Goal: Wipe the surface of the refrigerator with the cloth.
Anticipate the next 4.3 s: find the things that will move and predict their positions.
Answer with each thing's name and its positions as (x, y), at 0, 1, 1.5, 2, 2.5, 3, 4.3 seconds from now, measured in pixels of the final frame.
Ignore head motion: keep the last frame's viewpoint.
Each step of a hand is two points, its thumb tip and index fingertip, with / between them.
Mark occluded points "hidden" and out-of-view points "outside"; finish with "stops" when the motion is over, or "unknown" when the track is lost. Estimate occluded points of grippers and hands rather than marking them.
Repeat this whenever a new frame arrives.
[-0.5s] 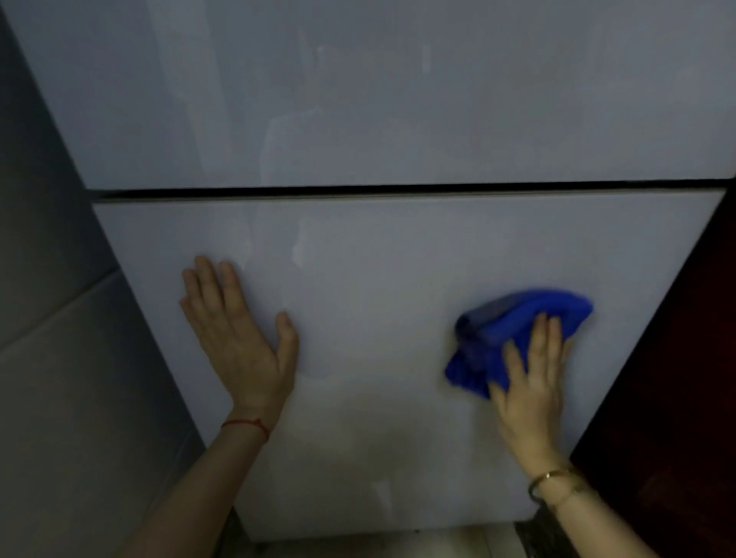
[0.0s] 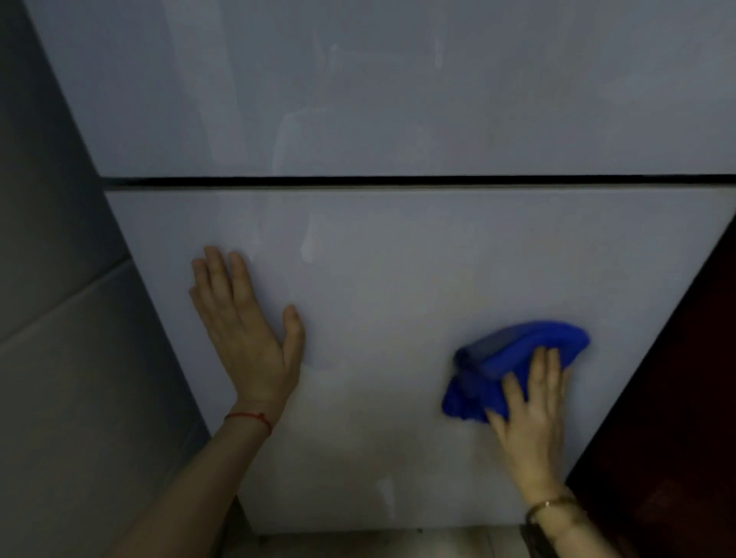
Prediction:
blue cleaning cloth: (508, 366) (405, 331) (384, 269) (518, 288) (521, 300) (483, 314) (444, 364)
left hand: (281, 294)/(218, 253) (272, 300)/(221, 253) (254, 297)/(202, 250) (254, 301)/(209, 252) (249, 299)/(198, 254) (248, 297)/(197, 252) (256, 340)/(239, 300)
right hand: (489, 392)/(506, 363) (410, 367)/(399, 320) (368, 311)/(362, 253) (480, 321)/(506, 274) (481, 325)/(514, 285) (459, 337)/(475, 298) (486, 410)/(454, 348)

